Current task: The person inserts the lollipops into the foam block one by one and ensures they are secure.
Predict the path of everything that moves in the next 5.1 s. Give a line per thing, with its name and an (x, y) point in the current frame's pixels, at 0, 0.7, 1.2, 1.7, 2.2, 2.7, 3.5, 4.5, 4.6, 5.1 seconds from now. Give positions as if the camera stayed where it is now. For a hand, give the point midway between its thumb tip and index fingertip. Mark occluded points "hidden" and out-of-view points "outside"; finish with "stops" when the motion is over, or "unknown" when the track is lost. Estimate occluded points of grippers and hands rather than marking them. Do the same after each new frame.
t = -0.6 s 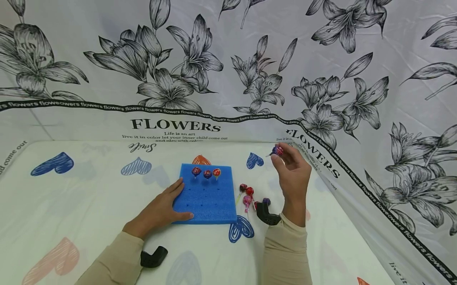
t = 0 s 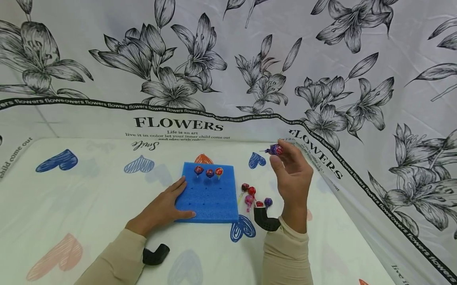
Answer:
purple-wrapped lollipop: (275, 150) (249, 152) (226, 156) (212, 161) (201, 169) (198, 174) (196, 177) (194, 181) stops
right hand: (271, 150) (246, 153) (221, 156) (205, 161) (190, 170) (187, 175) (187, 178) (197, 175) (202, 174) (241, 164)

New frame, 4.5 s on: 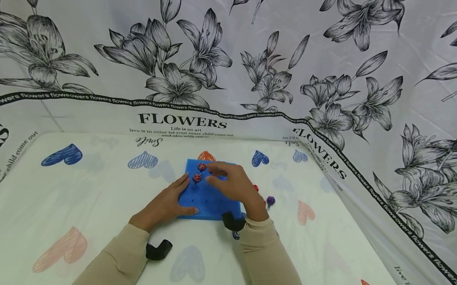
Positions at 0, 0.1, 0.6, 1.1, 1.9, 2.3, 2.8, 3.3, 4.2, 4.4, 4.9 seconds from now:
dark red lollipop with yellow stick: (248, 185) (248, 185) (248, 185) (248, 185) (248, 185) (248, 185) (249, 184) (264, 168) (292, 152) (293, 151) (279, 151)
right hand: (201, 173) (206, 171) (245, 163) (266, 158) (252, 168) (245, 178) (242, 180) (258, 166) (288, 149) (291, 148) (277, 149)

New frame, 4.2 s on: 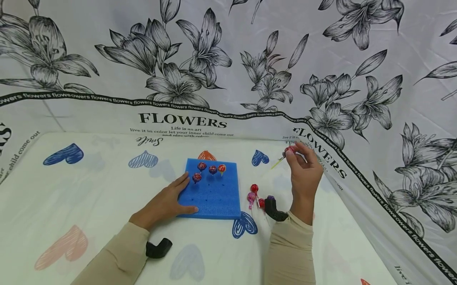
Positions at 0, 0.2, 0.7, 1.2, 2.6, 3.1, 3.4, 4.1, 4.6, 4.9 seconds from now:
dark red lollipop with yellow stick: (291, 150) (291, 150) (277, 149) (257, 151) (214, 169) (213, 171) (211, 173) (211, 176) stops
right hand: (287, 148) (290, 147) (275, 147) (254, 150) (207, 168) (205, 172) (204, 174) (204, 176) (212, 170) (220, 169)

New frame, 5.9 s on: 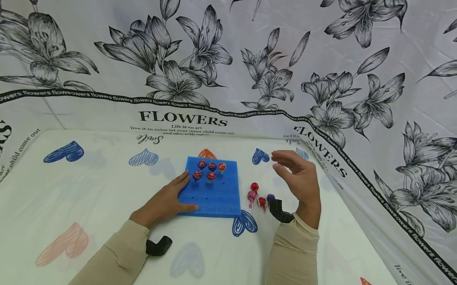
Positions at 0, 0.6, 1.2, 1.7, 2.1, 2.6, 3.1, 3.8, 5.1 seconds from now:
bright red lollipop: (254, 187) (254, 187) (254, 187) (255, 186) (258, 180) (271, 165) (279, 156) (294, 149) (265, 152)
right hand: (270, 162) (260, 166) (252, 174) (248, 183) (252, 178) (265, 162) (276, 153) (290, 149) (262, 153)

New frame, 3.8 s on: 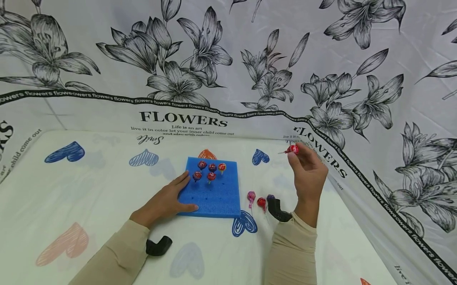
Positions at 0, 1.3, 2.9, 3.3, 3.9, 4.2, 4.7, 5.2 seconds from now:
bright red lollipop: (293, 149) (265, 152) (231, 167) (228, 170) (226, 175) (226, 175) (220, 176) (220, 176)
right hand: (290, 149) (261, 152) (225, 167) (222, 171) (218, 176) (218, 177) (228, 173) (248, 171)

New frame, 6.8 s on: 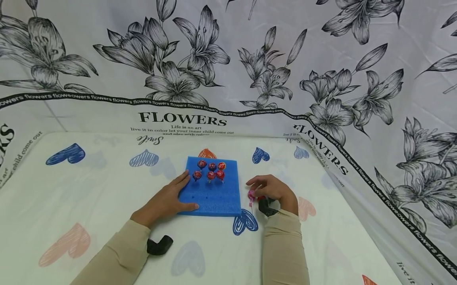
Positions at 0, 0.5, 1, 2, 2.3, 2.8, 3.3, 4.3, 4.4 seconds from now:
pink-wrapped lollipop: (252, 194) (256, 187) (263, 172) (287, 159) (294, 158) (301, 159) (291, 159) (246, 157) (241, 158)
right hand: (245, 190) (250, 184) (257, 172) (282, 160) (289, 159) (296, 159) (288, 160) (241, 157) (235, 158)

